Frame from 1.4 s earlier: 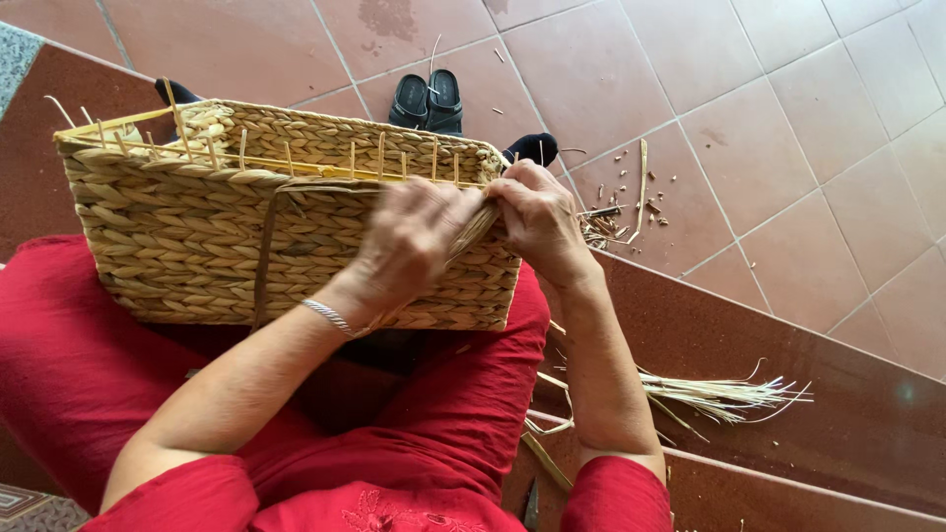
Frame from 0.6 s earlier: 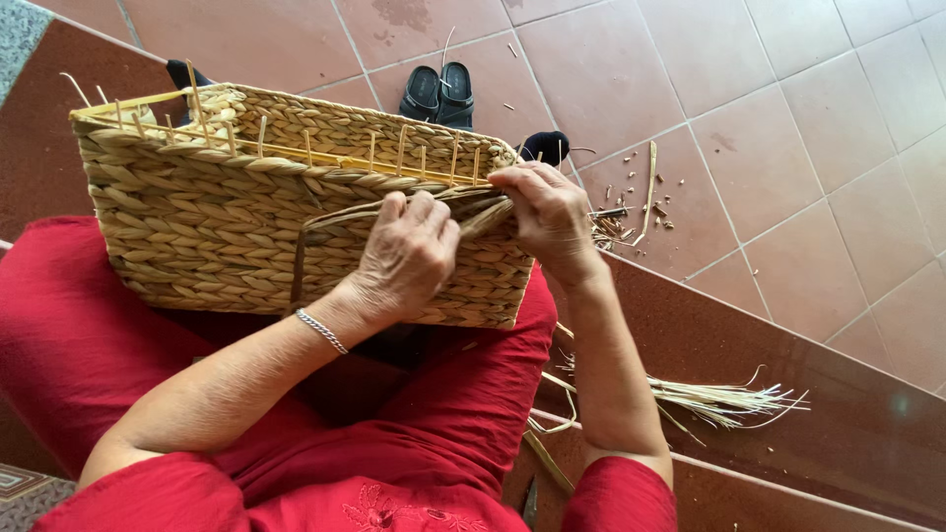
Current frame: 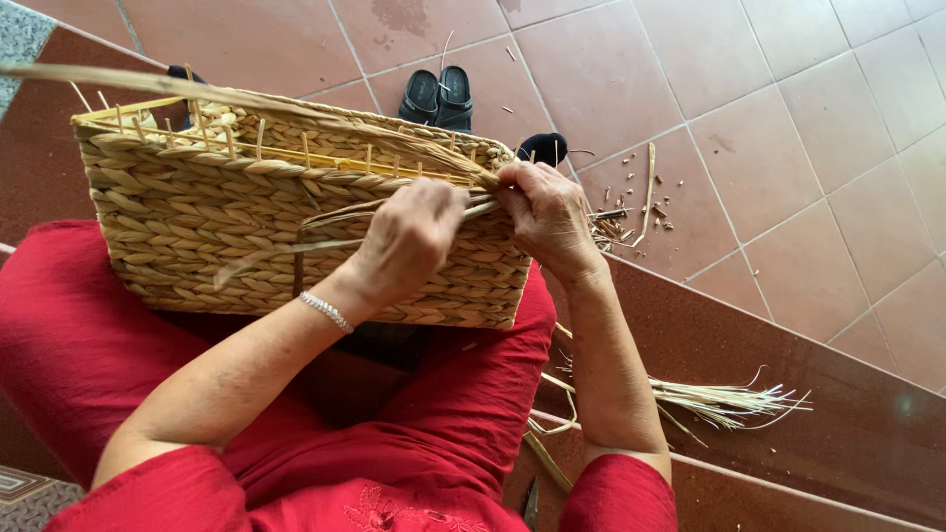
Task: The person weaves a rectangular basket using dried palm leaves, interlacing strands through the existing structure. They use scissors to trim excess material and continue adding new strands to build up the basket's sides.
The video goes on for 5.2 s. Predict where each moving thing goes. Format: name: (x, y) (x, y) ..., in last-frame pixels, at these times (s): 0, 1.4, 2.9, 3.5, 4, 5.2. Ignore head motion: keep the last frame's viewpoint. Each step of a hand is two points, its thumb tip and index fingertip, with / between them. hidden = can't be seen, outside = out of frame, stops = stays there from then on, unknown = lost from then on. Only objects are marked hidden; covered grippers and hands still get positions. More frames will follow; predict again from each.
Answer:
thick pale dried leaf strand: (281, 106) (269, 268) (401, 63) (345, 85) (318, 124) (394, 235)
thin brownish dried leaf strand: (340, 244) (422, 258) (278, 91) (266, 190) (274, 205) (229, 214)
left hand: (460, 214)/(465, 200) (420, 193)/(415, 188) (458, 153)/(454, 144) (436, 203)/(455, 181) (418, 187)/(417, 165) (356, 198)/(359, 182)
right hand: (502, 187)/(502, 176) (477, 178)/(485, 185) (474, 171)/(472, 159) (455, 177)/(454, 170) (454, 177)/(457, 176) (454, 162)/(457, 138)

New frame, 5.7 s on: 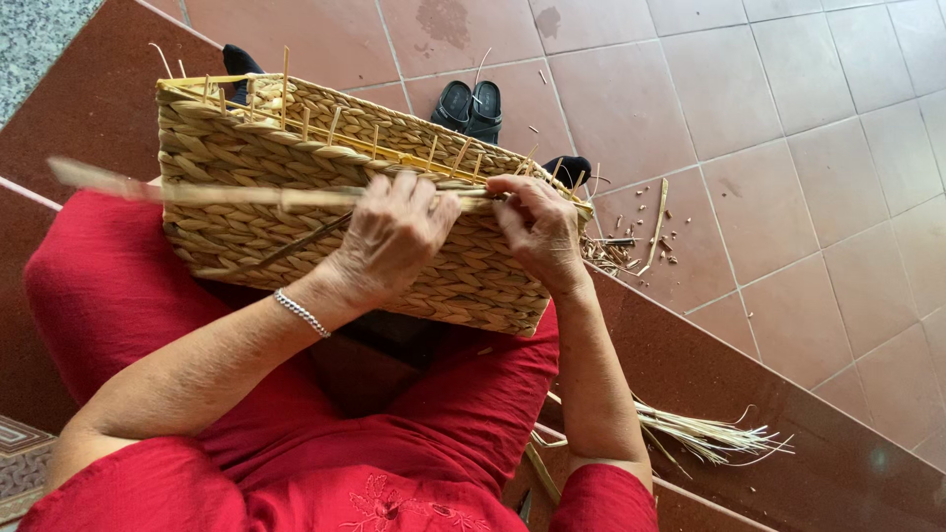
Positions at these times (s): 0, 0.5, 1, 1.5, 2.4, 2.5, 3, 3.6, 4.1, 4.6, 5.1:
thick pale dried leaf strand: (273, 195) (273, 158) (324, 143) (302, 189) (314, 170) (297, 160) (287, 164) hidden hidden (375, 269) (373, 269)
thin brownish dried leaf strand: (310, 236) (327, 215) (368, 229) (406, 243) (443, 201) (445, 189) (452, 126) (408, 130) (371, 134) (335, 67) (269, 218)
left hand: (445, 208)/(437, 201) (476, 173)/(470, 157) (473, 218)/(488, 198) (426, 183)/(422, 177) (412, 200)/(404, 199) (411, 180)/(401, 180) (446, 184)/(450, 160) (446, 196)/(445, 192) (430, 191)/(435, 169) (421, 169)/(411, 165) (405, 208)/(407, 171)
right hand: (501, 201)/(494, 182) (500, 187)/(498, 179) (485, 179)/(484, 179) (477, 179)/(486, 184) (476, 191)/(470, 169) (471, 196)/(467, 171) (475, 181)/(479, 166) (469, 172)/(473, 160) (456, 182)/(458, 174) (458, 173)/(463, 174) (462, 160)/(478, 157)

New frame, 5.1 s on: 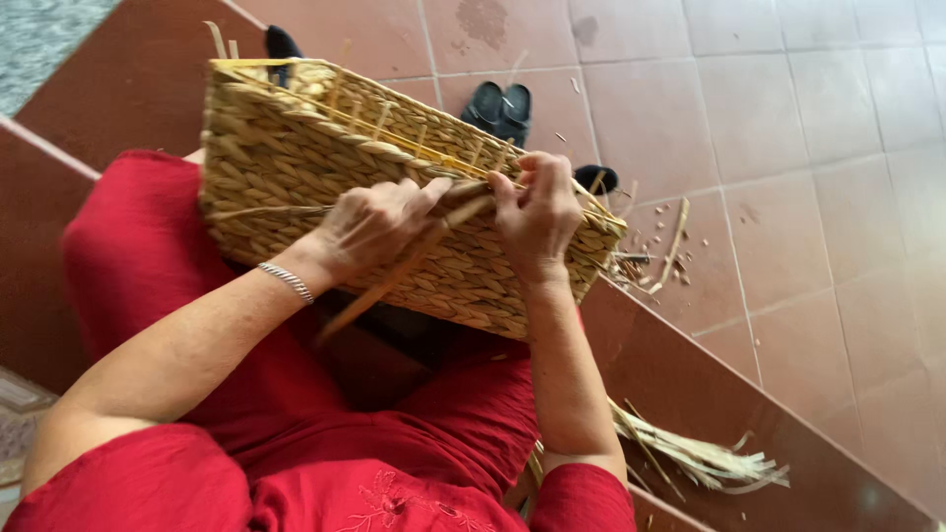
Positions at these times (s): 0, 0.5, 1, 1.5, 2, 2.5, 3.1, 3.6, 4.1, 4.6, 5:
rectangular woven basket: (402, 204) (397, 205) (402, 205) (398, 199) (399, 196) (399, 199) (400, 198) (402, 200) (403, 191) stops
thick pale dried leaf strand: (399, 269) (360, 250) (409, 74) (358, 77) (311, 113) (304, 179) (299, 165) (281, 181) (305, 195) (327, 207) (343, 216)
thin brownish dried leaf strand: (303, 210) (312, 203) (337, 222) (360, 240) (381, 256) (380, 251) (314, 233) (342, 69) (491, 129) (511, 110) (520, 161)
left hand: (437, 212)/(444, 175) (436, 203)/(447, 190) (456, 154)/(454, 159) (462, 202)/(469, 196) (436, 171)/(430, 170) (413, 176)/(406, 161) (427, 219)/(427, 193) (431, 151)/(422, 140) (434, 194)/(455, 175) (434, 192)/(447, 182) (451, 148)/(469, 150)
right hand: (498, 169)/(514, 168) (492, 189)/(486, 174) (488, 178)/(489, 171) (481, 169)/(485, 167) (471, 170)/(477, 176) (473, 164)/(490, 151) (476, 189)/(459, 165) (460, 188)/(456, 172) (466, 198)/(464, 176) (460, 201)/(454, 161) (459, 223)/(452, 179)

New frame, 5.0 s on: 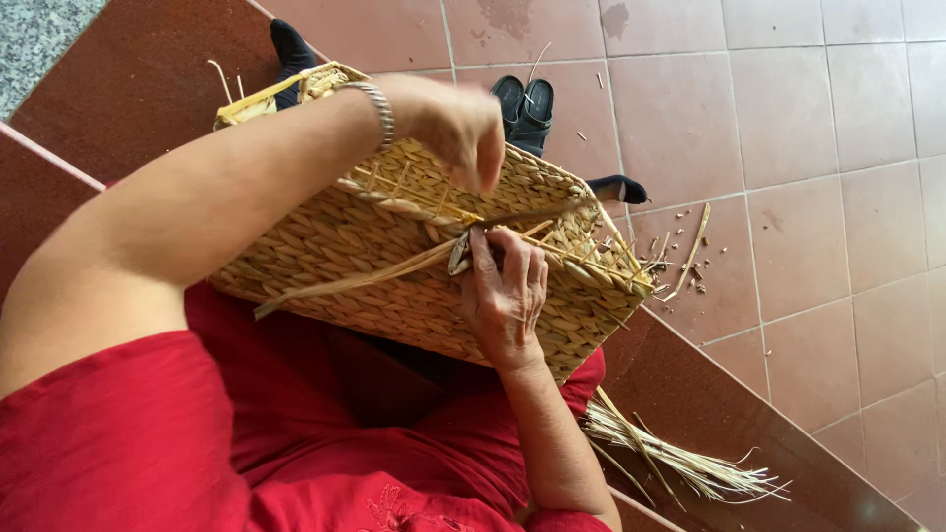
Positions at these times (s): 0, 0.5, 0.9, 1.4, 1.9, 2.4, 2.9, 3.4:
rectangular woven basket: (424, 229) (418, 230) (420, 233) (417, 229) (418, 241) (417, 240) (414, 256) (421, 251)
thick pale dried leaf strand: (362, 278) (351, 315) (368, 296) (343, 306) stops
thin brownish dried leaf strand: (547, 210) (527, 262) (492, 237) (448, 195) (413, 188) (411, 222) (354, 224) (424, 238)
left hand: (474, 190)/(493, 190) (474, 251)/(493, 256) (472, 219)/(464, 218) (414, 149)/(396, 157) (371, 125)/(379, 94) (446, 211)/(434, 208) (424, 204)/(411, 202) (412, 224)/(400, 211)
right hand: (480, 269)/(475, 228) (473, 283)/(473, 247) (491, 263)/(499, 245) (617, 299)/(628, 299) (643, 321)/(642, 289) (611, 280)/(613, 289) (618, 259)/(618, 269) (617, 247)/(616, 260)

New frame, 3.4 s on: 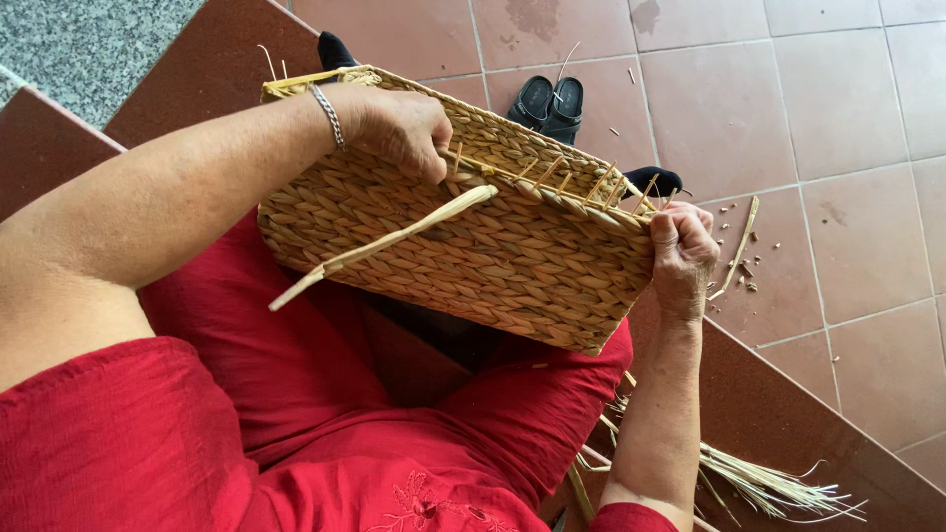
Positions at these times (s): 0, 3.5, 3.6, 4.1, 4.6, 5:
rectangular woven basket: (451, 214) hidden (475, 269) (437, 234) (427, 225) (427, 225)
black metal scissors: hidden outside outside (633, 394) (657, 382) (619, 373)
thin brownish dried leaf strand: (443, 163) (331, 163) stops
right hand: (651, 199)/(650, 216) outside outside (595, 409)/(653, 368) (677, 410)/(653, 338) (595, 414)/(603, 355)

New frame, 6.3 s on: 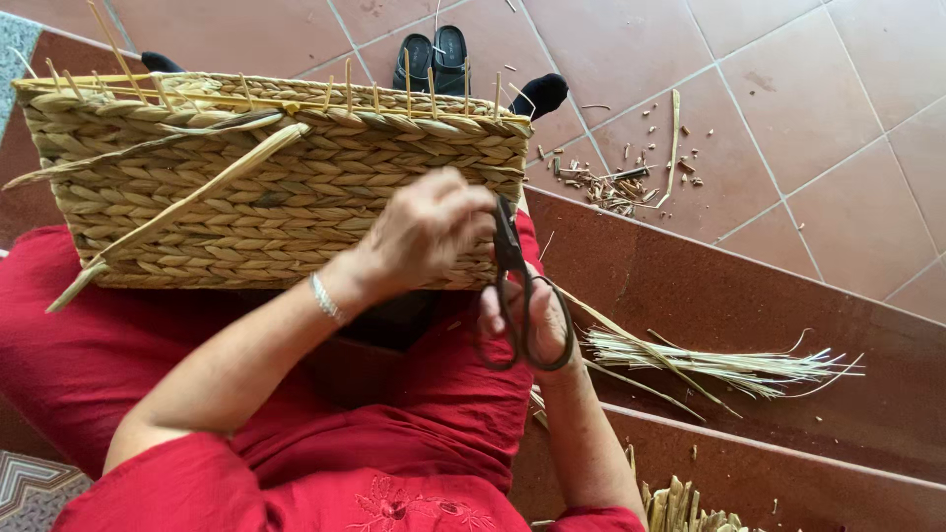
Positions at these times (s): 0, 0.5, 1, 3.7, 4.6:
black metal scissors: (517, 288) (540, 247) (516, 212) (574, 261) (597, 277)
long tan dried leaf strand: (643, 346) (643, 346) (643, 346) (643, 346) (560, 235)
left hand: (485, 227)/(487, 211) (488, 155)/(491, 158) (483, 162)/(497, 164) unknown
right hand: (555, 297)/(497, 249) (515, 264)/(548, 210) (491, 232)/(509, 177) (579, 269)/(583, 229) (565, 283)/(561, 282)

